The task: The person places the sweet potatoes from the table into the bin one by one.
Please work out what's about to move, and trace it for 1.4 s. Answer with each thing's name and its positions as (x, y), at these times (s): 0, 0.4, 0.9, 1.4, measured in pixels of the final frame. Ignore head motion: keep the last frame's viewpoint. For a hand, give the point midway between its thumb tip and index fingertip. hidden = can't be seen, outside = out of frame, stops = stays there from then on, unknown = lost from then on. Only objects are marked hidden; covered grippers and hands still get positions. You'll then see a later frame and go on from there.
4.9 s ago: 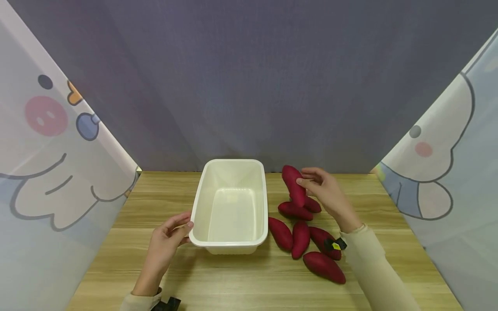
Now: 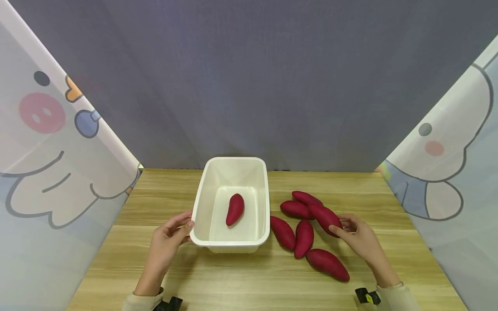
red sweet potato: (326, 219) (311, 196) (277, 168) (235, 157)
right hand: (336, 225) (323, 202) (287, 171) (241, 158)

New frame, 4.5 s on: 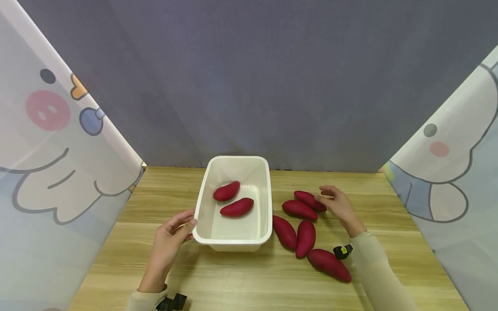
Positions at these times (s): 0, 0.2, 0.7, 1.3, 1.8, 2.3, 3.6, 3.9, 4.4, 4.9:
red sweet potato: (310, 200) (310, 201) (310, 201) (313, 195) (302, 179) (266, 160) (229, 170) (245, 185) stops
right hand: (321, 194) (321, 196) (322, 201) (326, 196) (315, 179) (278, 158) (235, 167) (235, 163) (239, 152) (284, 174)

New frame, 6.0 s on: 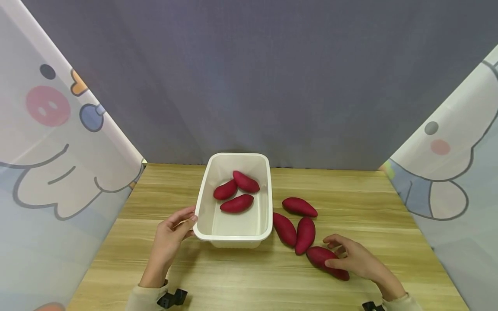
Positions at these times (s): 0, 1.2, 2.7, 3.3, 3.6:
large red sweet potato: (327, 262) (314, 277) (298, 230) (274, 175) (247, 159)
right hand: (326, 257) (326, 255) (302, 229) (276, 171) (246, 155)

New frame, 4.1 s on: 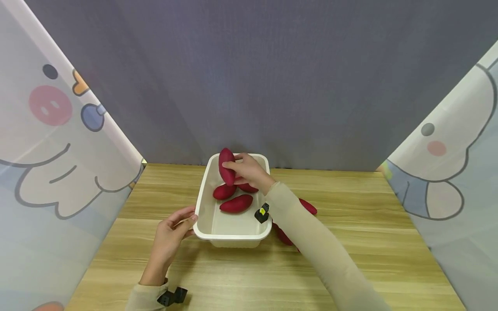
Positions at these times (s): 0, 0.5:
large red sweet potato: (227, 167) (220, 190)

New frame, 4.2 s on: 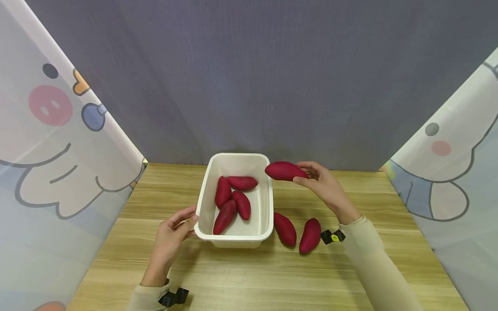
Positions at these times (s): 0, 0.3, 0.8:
red sweet potato: (286, 171) (264, 161) (234, 153)
right hand: (295, 173) (274, 162) (241, 152)

